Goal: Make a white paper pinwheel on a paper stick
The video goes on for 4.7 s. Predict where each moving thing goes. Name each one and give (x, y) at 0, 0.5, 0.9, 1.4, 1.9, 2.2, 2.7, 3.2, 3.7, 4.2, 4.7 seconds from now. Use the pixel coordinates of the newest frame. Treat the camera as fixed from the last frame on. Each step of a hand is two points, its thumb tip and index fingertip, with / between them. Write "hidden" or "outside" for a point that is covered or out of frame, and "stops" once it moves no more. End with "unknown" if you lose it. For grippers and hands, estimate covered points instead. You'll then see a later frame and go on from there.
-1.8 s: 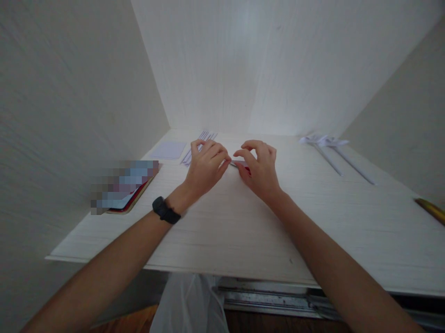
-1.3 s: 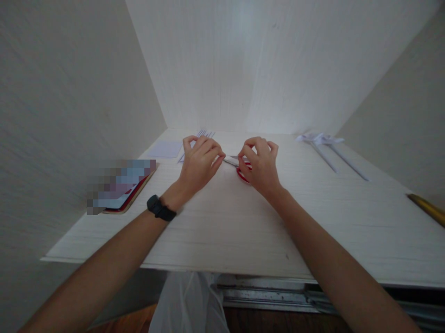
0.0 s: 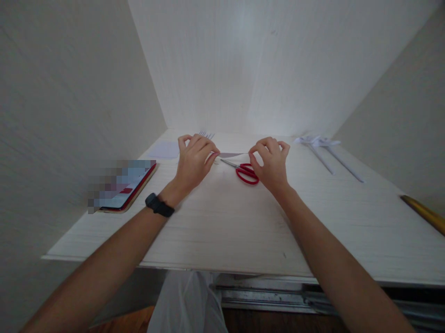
left hand: (219, 152)/(217, 154) (221, 156)/(219, 158) (217, 151)/(216, 154) (225, 154)/(222, 156) (228, 168)/(225, 153) (229, 170)/(226, 154) (230, 164)/(228, 157) (229, 169)/(227, 155) stops
right hand: (254, 153)/(251, 154) (244, 156)/(242, 156) (252, 152)/(250, 152) (237, 158)/(240, 161) (237, 157)/(242, 163) (237, 156)/(241, 161) (237, 157)/(240, 160) (236, 156)/(242, 162) stops

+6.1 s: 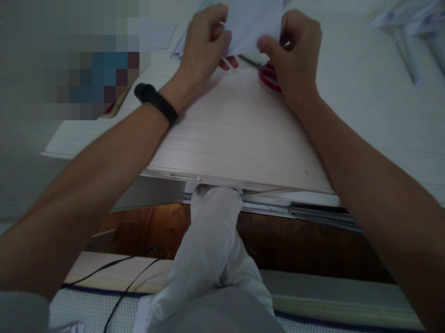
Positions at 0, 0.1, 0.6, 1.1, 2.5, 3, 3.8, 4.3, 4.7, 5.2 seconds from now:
square white paper sheet: (254, 23) (251, 22) (243, 16) (242, 11) (248, 46) (250, 41) (253, 37) (252, 34) (251, 38) (249, 42)
left hand: (232, 38)/(242, 29) (237, 41)/(240, 28) (239, 33)/(240, 27) (233, 26)/(232, 36) (244, 43)/(247, 44) (247, 43)/(250, 45) (247, 53)/(249, 56) (247, 35)/(251, 44) (248, 38)/(251, 44) (246, 36)/(252, 39)
right hand: (256, 40)/(271, 50) (256, 43)/(276, 49) (257, 46)/(276, 50) (257, 46)/(274, 53) (259, 29)/(261, 18) (263, 22)/(265, 10) (262, 22)/(271, 4) (261, 26)/(267, 5) (271, 12)/outside (258, 36)/(256, 18)

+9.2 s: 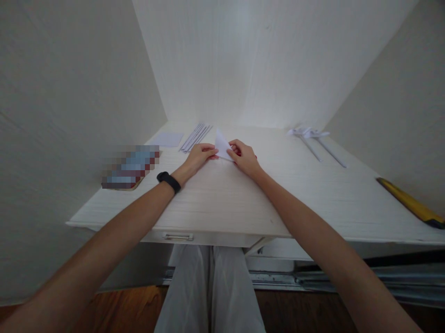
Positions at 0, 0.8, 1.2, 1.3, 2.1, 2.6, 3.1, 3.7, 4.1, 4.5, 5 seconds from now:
square white paper sheet: (222, 148) (224, 146) (227, 150) (227, 151) (233, 152) (238, 153) stops
left hand: (219, 147)/(219, 145) (222, 150)/(220, 152) (224, 154)/(225, 156) (225, 155)/(226, 157) (231, 158)/(231, 158) (230, 157)/(229, 163) (229, 158)/(228, 165) stops
right hand: (224, 149)/(225, 147) (229, 150)/(228, 149) (228, 155)/(225, 155) (228, 155)/(226, 155) (233, 155)/(232, 156) stops

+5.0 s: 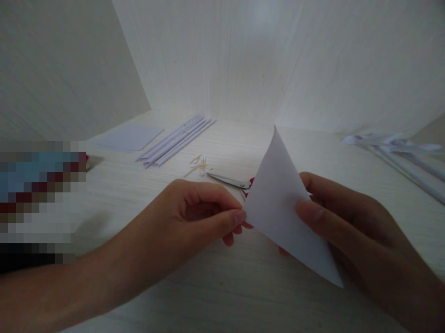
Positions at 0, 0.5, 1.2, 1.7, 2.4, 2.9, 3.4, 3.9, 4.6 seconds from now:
square white paper sheet: (282, 205) (280, 204) (279, 204) (280, 203) (283, 214) (286, 224) (286, 219) (283, 218) (284, 221)
left hand: (248, 218)/(243, 242) (245, 214)/(243, 237) (243, 211)/(241, 241) (244, 217)/(241, 239) (244, 215)/(241, 241) (246, 221)/(239, 246) (247, 220)/(237, 243) (246, 217)/(235, 242) (246, 215)/(232, 238)
right hand: (276, 206)/(265, 204) (267, 218)/(258, 196) (268, 210)/(257, 199) (270, 215)/(256, 197) (286, 200)/(308, 241) (286, 207)/(300, 242) (285, 210)/(304, 239) (295, 195)/(328, 244) (292, 196)/(326, 240)

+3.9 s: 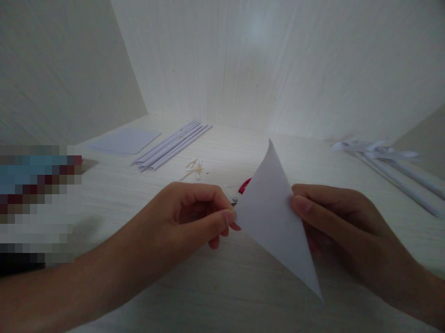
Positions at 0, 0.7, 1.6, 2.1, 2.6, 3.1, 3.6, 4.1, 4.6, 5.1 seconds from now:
square white paper sheet: (273, 218) (275, 222) (277, 228) (276, 229) (285, 248) (285, 245) (285, 246) (285, 247) (285, 251) (285, 252)
left hand: (239, 219)/(228, 243) (238, 217)/(224, 239) (238, 223)/(225, 242) (237, 223)/(228, 242) (245, 240)/(233, 258) (247, 238)/(232, 263) (247, 239)/(232, 261) (247, 241)/(232, 263) (239, 246)/(233, 267) (238, 248)/(229, 269)
right hand: (284, 197)/(316, 243) (282, 198)/(314, 239) (276, 201)/(311, 232) (277, 200)/(308, 236) (287, 203)/(302, 242) (287, 202)/(307, 241) (284, 193)/(299, 233) (284, 193)/(309, 233) (287, 189)/(298, 230) (284, 185)/(303, 228)

